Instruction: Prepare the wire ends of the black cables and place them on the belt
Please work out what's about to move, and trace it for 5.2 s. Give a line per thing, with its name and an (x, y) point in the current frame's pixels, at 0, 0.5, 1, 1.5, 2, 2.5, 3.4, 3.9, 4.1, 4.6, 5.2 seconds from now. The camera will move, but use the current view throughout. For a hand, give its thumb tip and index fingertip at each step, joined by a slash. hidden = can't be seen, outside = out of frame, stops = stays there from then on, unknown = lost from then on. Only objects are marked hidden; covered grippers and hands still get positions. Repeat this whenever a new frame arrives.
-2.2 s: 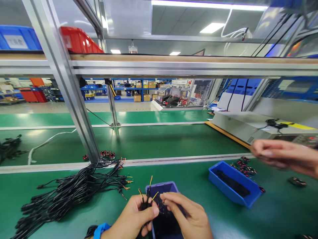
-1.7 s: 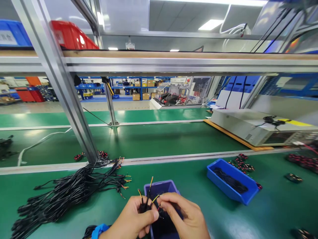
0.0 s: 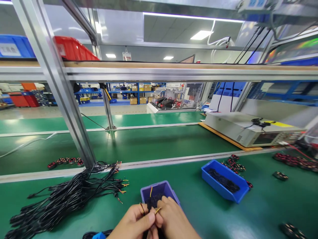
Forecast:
bunch of black cables with colored wire ends: (149, 211) (146, 205) (145, 205) (143, 204) (143, 204) stops
left hand: (157, 211)/(161, 223) (159, 205)/(154, 212) (157, 202)/(153, 211) (155, 202)/(152, 209) (154, 205)/(152, 210) (153, 203)/(151, 210) (155, 206)/(152, 213) (155, 205)/(151, 214) (156, 206)/(151, 215) stops
right hand: (155, 210)/(157, 222) (161, 206)/(154, 210) (162, 198)/(160, 206) (160, 198)/(158, 202) (159, 198)/(158, 204) (161, 198)/(158, 202) (157, 200)/(150, 200) (164, 204)/(152, 196) (163, 204)/(153, 193) (164, 205)/(154, 194) (161, 208)/(154, 204)

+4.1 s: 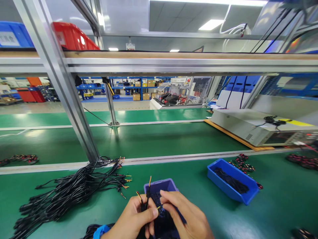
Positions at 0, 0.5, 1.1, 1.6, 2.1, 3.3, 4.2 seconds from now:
bunch of black cables with colored wire ends: (147, 204) (147, 204) (146, 204) (147, 204) (143, 203) (156, 204) (156, 209)
left hand: (160, 205)/(154, 213) (161, 205)/(155, 213) (160, 206)/(155, 213) (158, 208)/(155, 201) (149, 197)/(150, 199) (166, 188)/(164, 194) (169, 197)/(162, 206)
right hand: (168, 203)/(157, 192) (169, 204)/(159, 193) (165, 207)/(159, 203) (163, 211)/(158, 209) (169, 205)/(169, 206) (177, 194)/(167, 197) (174, 199)/(163, 199)

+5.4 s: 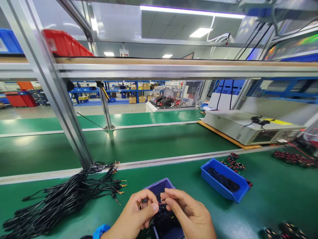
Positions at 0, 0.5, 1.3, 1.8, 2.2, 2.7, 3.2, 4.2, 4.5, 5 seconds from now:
bunch of black cables with colored wire ends: (151, 214) (149, 214) (149, 215) (149, 216) (151, 216) (147, 223) (151, 222) (150, 221) (151, 221) (153, 226)
left hand: (161, 200)/(157, 207) (162, 201)/(156, 207) (161, 201)/(156, 207) (159, 203)/(155, 205) (160, 208)/(156, 207) (153, 195)/(157, 197) (161, 209)/(155, 209) (162, 212)/(155, 215) (161, 211)/(155, 214) (166, 224)/(157, 223)
right hand: (167, 196)/(163, 190) (166, 196)/(161, 196) (165, 199)/(161, 199) (164, 199)/(158, 201) (164, 201)/(158, 201) (174, 208)/(173, 213) (174, 189)/(171, 195) (162, 201)/(161, 209) (160, 203)/(157, 209) (161, 202)/(159, 204)

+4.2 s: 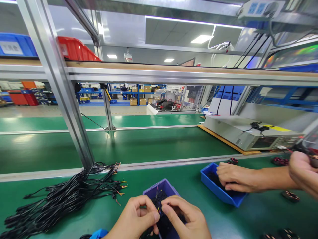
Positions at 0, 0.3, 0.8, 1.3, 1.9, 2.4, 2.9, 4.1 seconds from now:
left hand: (163, 212)/(155, 216) (162, 211)/(155, 214) (166, 224)/(157, 223) (164, 217)/(156, 219) (162, 204)/(157, 206) (164, 203)/(158, 207) (163, 209)/(158, 208) (159, 222)/(157, 201)
right hand: (163, 202)/(161, 210) (160, 204)/(158, 210) (162, 202)/(159, 204) (160, 203)/(153, 209) (170, 196)/(165, 208) (166, 200)/(157, 198) (165, 196)/(159, 200) (161, 209)/(160, 216)

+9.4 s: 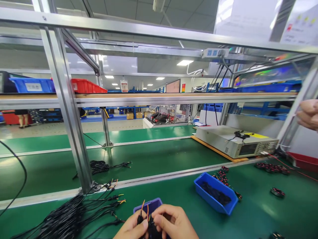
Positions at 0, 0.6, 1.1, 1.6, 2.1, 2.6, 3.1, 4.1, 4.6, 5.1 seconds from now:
bunch of black cables with colored wire ends: (145, 220) (143, 224) (143, 220) (140, 213) (140, 215) (138, 214) (138, 214) (139, 216) stops
left hand: (148, 217)/(149, 224) (146, 228)/(150, 225) (155, 214)/(149, 219) (152, 205)/(148, 212) (152, 208)/(146, 217) (149, 213)/(146, 219) (151, 206)/(147, 216) (152, 210)/(148, 220) (152, 211)/(147, 222) (153, 213)/(147, 224)
right hand: (152, 210)/(148, 216) (145, 219)/(145, 231) (157, 203)/(150, 209) (150, 223)/(150, 230) (153, 221)/(150, 227) (160, 208)/(154, 209) (155, 212)/(149, 210) (156, 207)/(150, 212) (156, 209)/(150, 202) (156, 206)/(155, 208)

